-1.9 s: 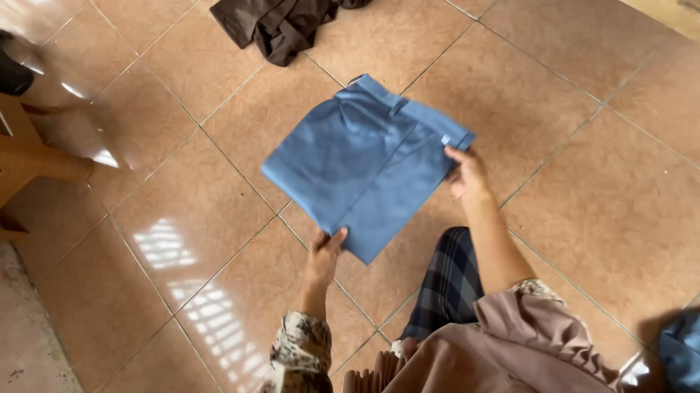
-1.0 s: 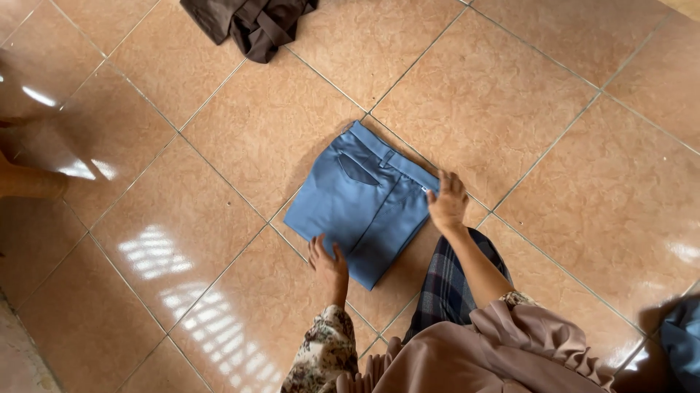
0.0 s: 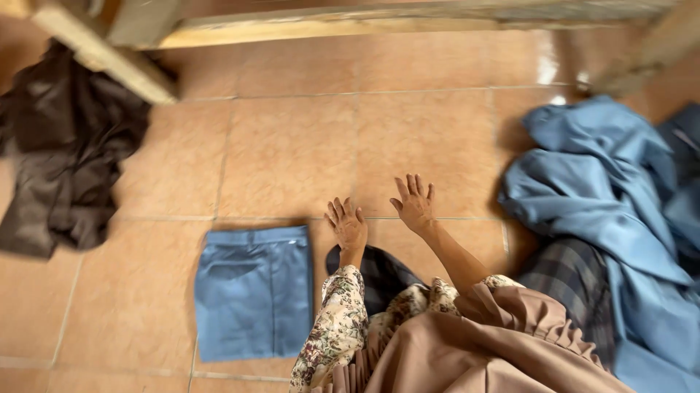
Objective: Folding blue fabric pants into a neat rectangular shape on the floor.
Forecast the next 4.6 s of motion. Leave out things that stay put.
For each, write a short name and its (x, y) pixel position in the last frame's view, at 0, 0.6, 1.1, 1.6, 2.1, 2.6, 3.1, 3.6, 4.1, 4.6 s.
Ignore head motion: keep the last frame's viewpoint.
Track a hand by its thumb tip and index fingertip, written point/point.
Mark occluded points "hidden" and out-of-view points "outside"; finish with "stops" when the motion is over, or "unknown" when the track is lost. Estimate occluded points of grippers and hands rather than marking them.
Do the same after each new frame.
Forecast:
blue fabric pants: (580, 207) (580, 207) (602, 215) (699, 241) (570, 204) (548, 207) (582, 194) (540, 183) (524, 175) (485, 169)
left hand: (359, 207)/(349, 198) (476, 220)/(472, 209) (496, 218)/(494, 198) (541, 209)/(551, 187) (494, 203)/(484, 208) (443, 211)/(439, 218) (419, 218)/(430, 222) (393, 213)/(376, 206) (406, 198)/(387, 186) (347, 215)/(348, 211)
right hand: (391, 200)/(397, 177) (507, 227)/(523, 200) (593, 211)/(597, 196) outside (629, 168)/(640, 147) (600, 266)/(609, 246) outside (478, 241)/(462, 206) (508, 179)/(520, 140) (436, 119)/(436, 95)

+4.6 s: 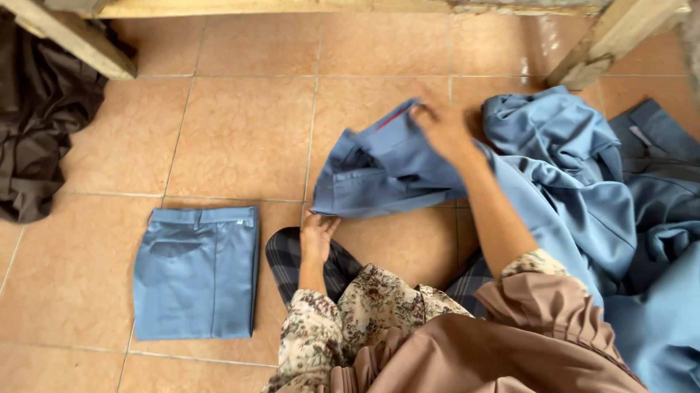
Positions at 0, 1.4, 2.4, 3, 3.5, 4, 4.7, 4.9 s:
blue fabric pants: (459, 175) (447, 176) (444, 184) (404, 178) (356, 186) (368, 185) stops
left hand: (318, 212)/(319, 208) (329, 210)/(319, 208) (290, 174)/(264, 159) (237, 185)/(212, 188) (158, 206)/(131, 218) (367, 200)/(373, 193) (373, 230)/(377, 226) (363, 209)/(367, 203)
right hand: (412, 119)/(414, 94) (349, 191)/(343, 181) (496, 184)/(496, 181) (492, 168)/(492, 162) (524, 163)/(524, 148) (492, 201)/(499, 178) (560, 170)/(552, 161) (508, 206)/(498, 203)

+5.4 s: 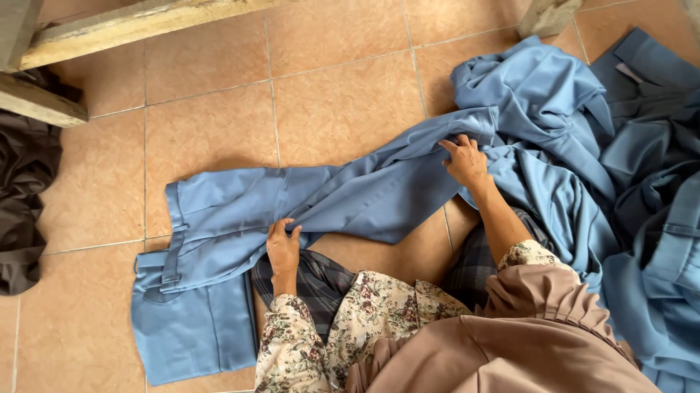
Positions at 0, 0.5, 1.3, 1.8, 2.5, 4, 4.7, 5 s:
blue fabric pants: (328, 199) (326, 200) (308, 185) (315, 214) (323, 202) (308, 213) (325, 226) (318, 221)
left hand: (300, 229)/(291, 221) (308, 228)/(308, 222) (230, 211)/(239, 205) (304, 264)/(315, 256) (310, 186)/(307, 179) (270, 221)/(271, 218) (305, 276)/(302, 265) (307, 253)/(304, 248)
right hand: (444, 164)/(441, 144) (373, 196)/(345, 178) (436, 162)/(437, 156) (507, 233)/(484, 229) (460, 135)/(472, 119) (448, 202)/(441, 199) (481, 239)/(469, 221) (484, 180)/(470, 179)

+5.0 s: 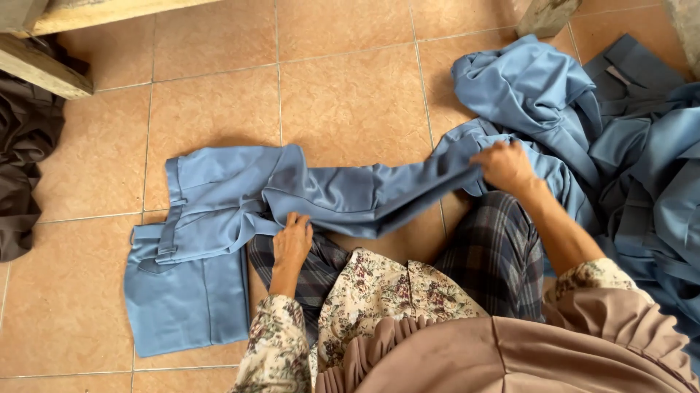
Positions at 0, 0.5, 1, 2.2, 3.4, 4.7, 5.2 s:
blue fabric pants: (323, 196) (386, 164) (387, 178) (327, 184) (361, 182) (346, 196) (352, 179)
left hand: (310, 226)/(307, 221) (368, 208)/(372, 200) (423, 220)/(426, 195) (345, 224)/(331, 207) (346, 220)/(349, 217) (316, 211)/(302, 199) (356, 151)/(342, 142)
right hand: (486, 162)/(473, 162) (606, 165)/(600, 153) (586, 177)/(602, 170) (433, 196)/(444, 186) (400, 222)/(401, 205) (399, 244)/(390, 209) (388, 234)/(398, 215)

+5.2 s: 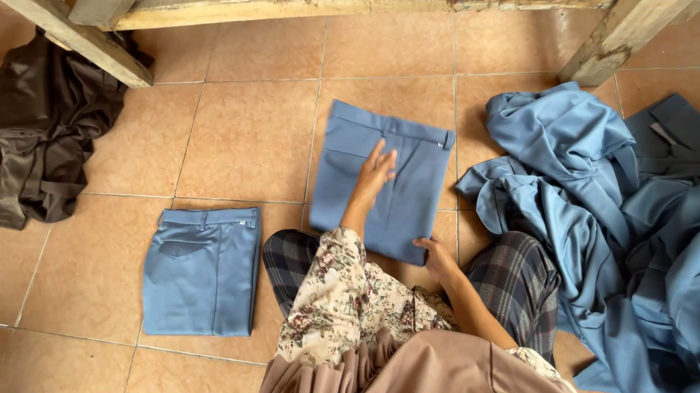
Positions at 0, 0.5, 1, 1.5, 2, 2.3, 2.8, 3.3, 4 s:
blue fabric pants: (383, 180) (386, 181) (386, 204) (357, 194) (203, 249) (213, 269) (221, 268) stops
left hand: (393, 153)/(379, 143) (388, 217)/(387, 233) (378, 235)/(368, 235) (309, 221)/(311, 220) (199, 311)/(186, 312) (209, 326)/(198, 337) (221, 328)/(193, 345) (221, 285)/(188, 287) (290, 215)/(264, 203)
right hand: (411, 239)/(422, 223) (412, 241)/(415, 229) (438, 192)/(445, 193) (404, 146)/(403, 149) (241, 191)/(247, 180) (241, 223)/(259, 217) (264, 228)/(273, 223) (243, 259)/(227, 240) (320, 203)/(318, 178)

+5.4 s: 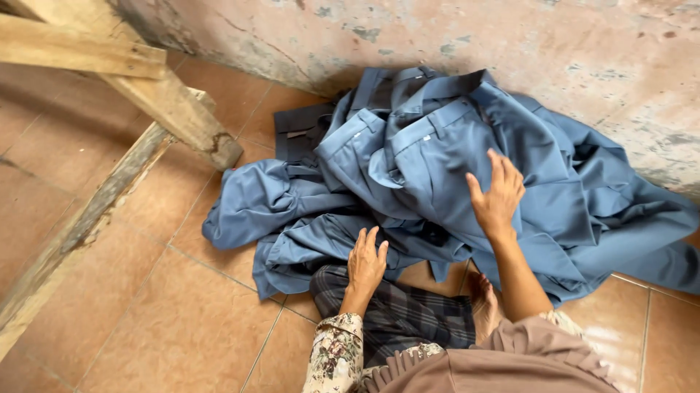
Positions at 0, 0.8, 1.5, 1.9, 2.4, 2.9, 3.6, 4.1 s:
blue fabric pants: (503, 186) (499, 206) (467, 261) (436, 279) (407, 291) (343, 298) (288, 340) (283, 348)
left hand: (386, 244)/(377, 228) (392, 201)/(383, 193) (331, 283)/(324, 292) (274, 327)/(273, 321) (230, 302)/(239, 303) outside outside outside
right hand: (468, 175)/(487, 153) (442, 189)/(452, 164) (395, 200)/(400, 195) (309, 338)/(298, 319) (349, 331)/(324, 306) (306, 342)/(294, 334) outside outside

